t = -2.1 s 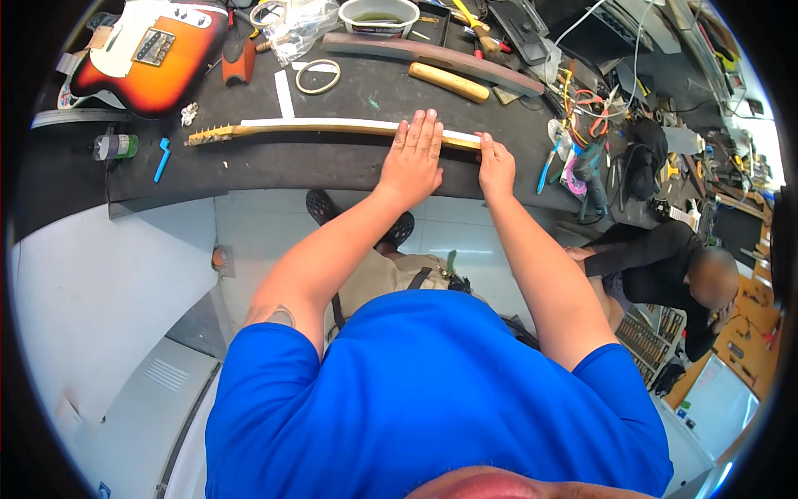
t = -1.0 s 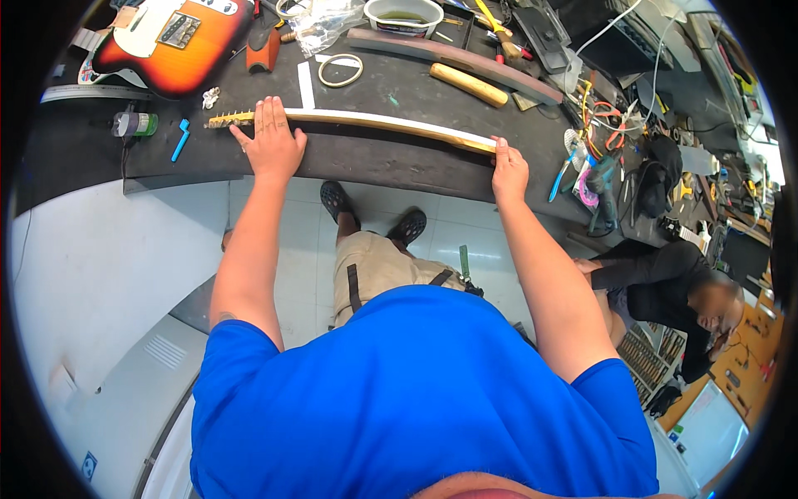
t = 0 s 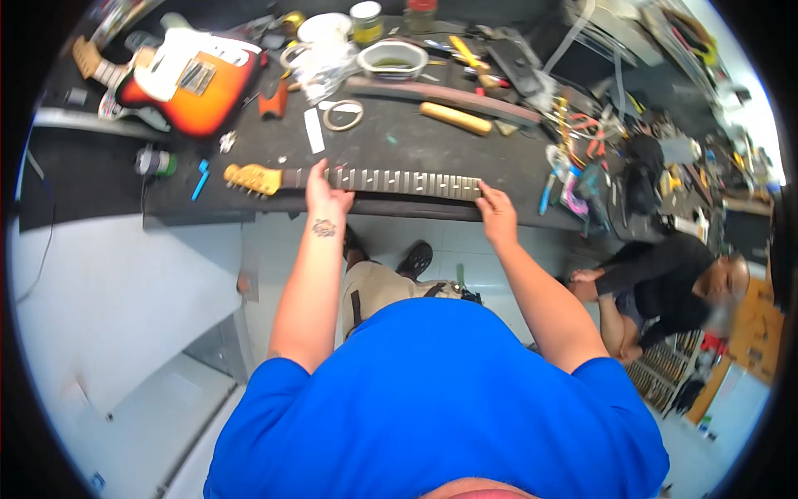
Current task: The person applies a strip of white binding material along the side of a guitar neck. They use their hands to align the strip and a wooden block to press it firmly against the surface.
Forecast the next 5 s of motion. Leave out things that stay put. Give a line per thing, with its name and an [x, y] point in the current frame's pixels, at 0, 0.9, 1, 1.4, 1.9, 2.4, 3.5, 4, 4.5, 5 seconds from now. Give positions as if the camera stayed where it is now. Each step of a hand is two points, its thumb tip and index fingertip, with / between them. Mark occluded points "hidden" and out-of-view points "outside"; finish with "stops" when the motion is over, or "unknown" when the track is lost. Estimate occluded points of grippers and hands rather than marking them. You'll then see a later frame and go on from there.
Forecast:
guitar neck: [364, 181] [398, 178] [400, 178] [399, 172] [392, 179] [391, 169] stops
wooden block: [456, 119] [456, 119] [456, 119] [456, 119] [456, 119] [456, 119] [456, 119] [459, 116] [499, 158] [498, 167]
left hand: [325, 157]/[333, 160] [394, 191]/[400, 172] [396, 189]/[403, 170] [416, 189]/[418, 166] [449, 189]/[457, 169] [444, 177]/[449, 163] [449, 172]/[444, 162] [456, 174]/[451, 167] [451, 174]/[448, 166] [450, 171]/[449, 160]
right hand: [477, 199]/[479, 183] [484, 286]/[488, 289] [483, 287]/[487, 288] [483, 249]/[489, 236] [459, 199]/[469, 169] [492, 289]/[491, 278] [513, 220]/[511, 218] [476, 127]/[475, 121] [517, 168]/[508, 153] [509, 163]/[503, 165]

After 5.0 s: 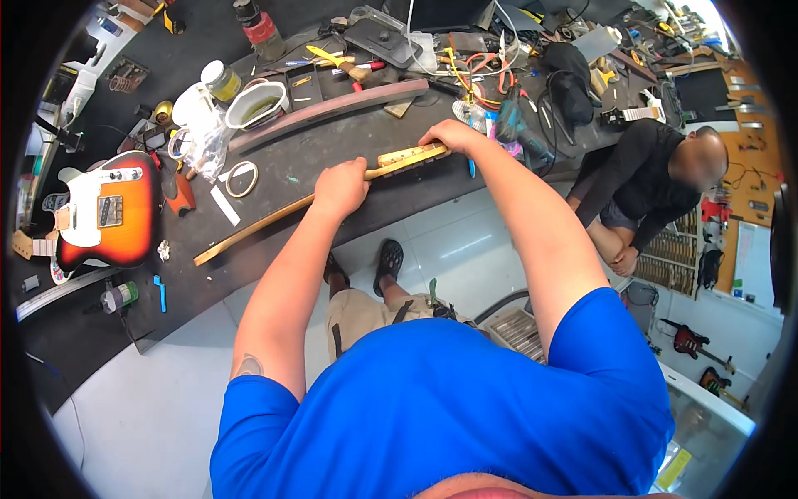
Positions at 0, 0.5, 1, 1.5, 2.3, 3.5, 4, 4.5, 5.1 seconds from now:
left hand: [364, 182]/[358, 172] [359, 183]/[354, 175] [361, 183]/[355, 165] [310, 190]/[305, 169] [232, 144]/[233, 137] [181, 277]/[181, 275] [196, 190]/[195, 184] [179, 160]/[180, 155] [179, 207]/[175, 205]
right hand: [423, 142]/[419, 146] [436, 124]/[434, 134] [431, 124]/[433, 131] [457, 219]/[462, 210] [426, 276]/[432, 272] [414, 262]/[422, 256] [434, 297]/[440, 293] [423, 361]/[429, 359] [434, 255]/[437, 252]

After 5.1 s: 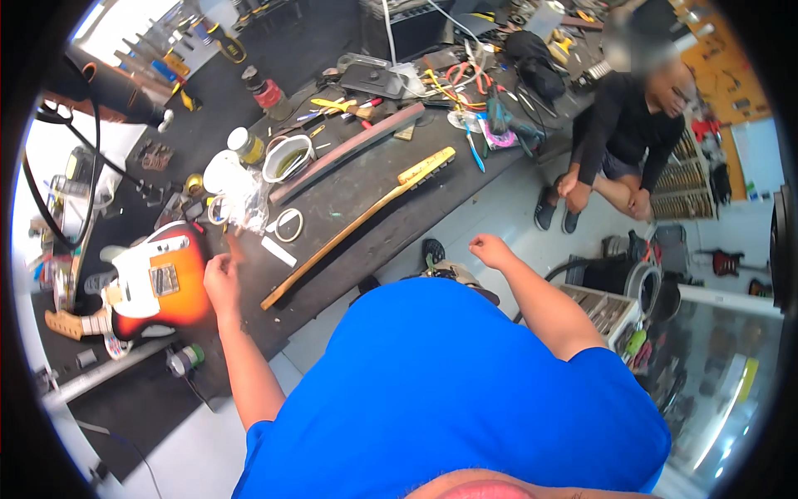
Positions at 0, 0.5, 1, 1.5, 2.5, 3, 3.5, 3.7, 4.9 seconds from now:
thin roll of white tape: hidden hidden hidden hidden hidden [247, 158] [316, 228] [342, 230] [320, 295]
left hand: [235, 259]/[231, 259] [335, 348]/[329, 349] [323, 367]/[319, 367] [240, 256]/[238, 253] [286, 170]/[284, 163] [243, 167]/[248, 162] [278, 228]/[316, 212] [325, 252]/[343, 215] [327, 319]/[342, 286]
right hand: [471, 250]/[473, 247] [461, 189]/[470, 197] [458, 185]/[468, 194] [466, 289]/[472, 289] [453, 363]/[457, 362] [471, 328]/[473, 327] [333, 211]/[319, 195] [352, 204]/[343, 194] [345, 286]/[346, 278]

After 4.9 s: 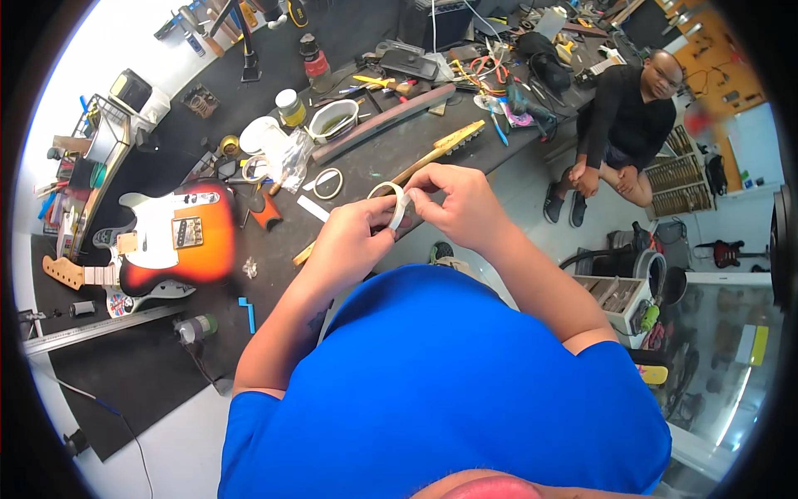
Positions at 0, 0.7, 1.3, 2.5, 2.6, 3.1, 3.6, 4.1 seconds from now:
thin roll of white tape: [387, 206] [379, 236] [292, 278] [257, 280] [265, 282] [373, 168] [551, 220] [606, 256]
long white tape strip: hidden [407, 205] [372, 206] [363, 220] [371, 215] [470, 224] [561, 313] hidden
left hand: [392, 230]/[407, 199] [392, 221]/[387, 233] [303, 267]/[299, 269] [280, 270]/[274, 272] [285, 268]/[279, 270] [396, 200]/[394, 194] [568, 290]/[570, 283] [617, 336]/[628, 331]
right hand: [415, 193]/[414, 188] [421, 188]/[425, 191] [442, 149]/[447, 148] [436, 140]/[439, 123] [445, 132]/[450, 121] [538, 251]/[539, 255] [602, 317]/[609, 310] [625, 340]/[640, 337]

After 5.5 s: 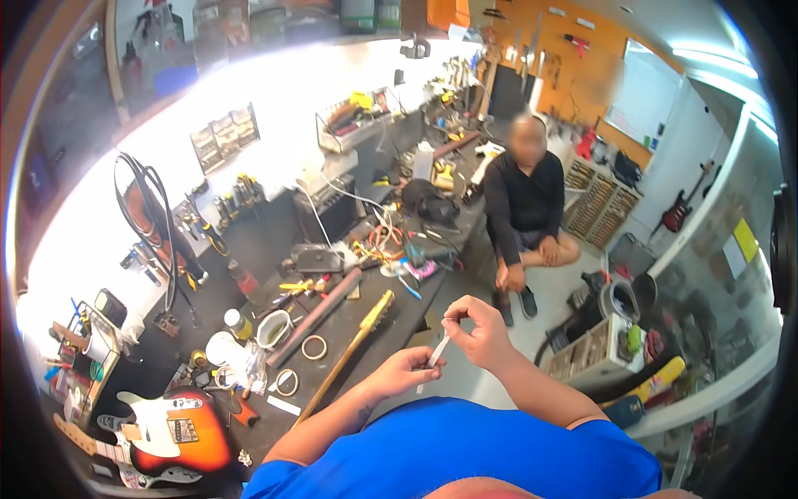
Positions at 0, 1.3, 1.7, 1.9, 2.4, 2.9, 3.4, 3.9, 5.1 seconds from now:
long white tape strip: [439, 351] [330, 384] [334, 390] [328, 390] [326, 392] stops
left hand: [437, 375]/[442, 365] [281, 452]/[280, 450] [289, 457]/[286, 452] [282, 455]/[276, 451] [282, 451]/[274, 452] [278, 451]/[269, 454] stops
right hand: [446, 323]/[450, 318] [378, 320]/[381, 321] [375, 332]/[380, 329] [368, 330]/[371, 326] [369, 328]/[372, 323] [368, 328]/[372, 324] [370, 323]/[373, 320] stops

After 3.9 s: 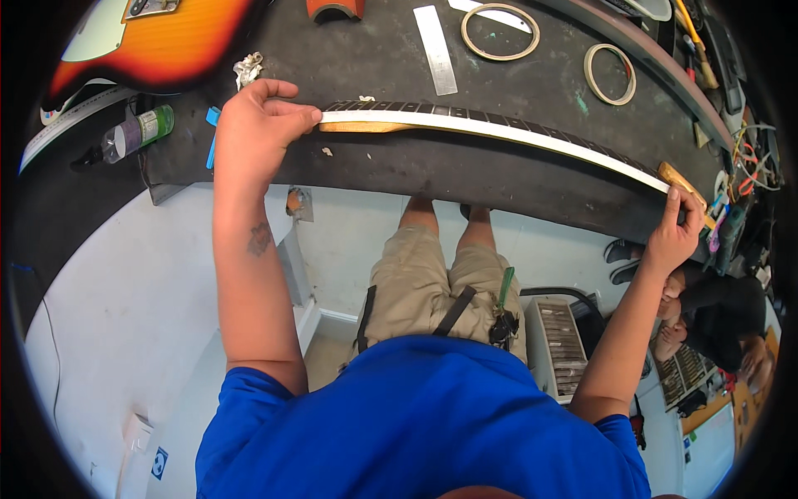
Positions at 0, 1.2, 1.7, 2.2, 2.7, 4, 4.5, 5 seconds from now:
long white tape strip: [501, 131] [518, 135] [543, 144] [523, 137] [508, 136] [495, 135] stops
left hand: [315, 112]/[292, 91] [307, 115]/[290, 99] [308, 112]/[290, 97] [311, 113]/[294, 95] [328, 132]/[334, 115] [314, 113]/[311, 106] [314, 113]/[311, 106] [321, 126]/[327, 112]

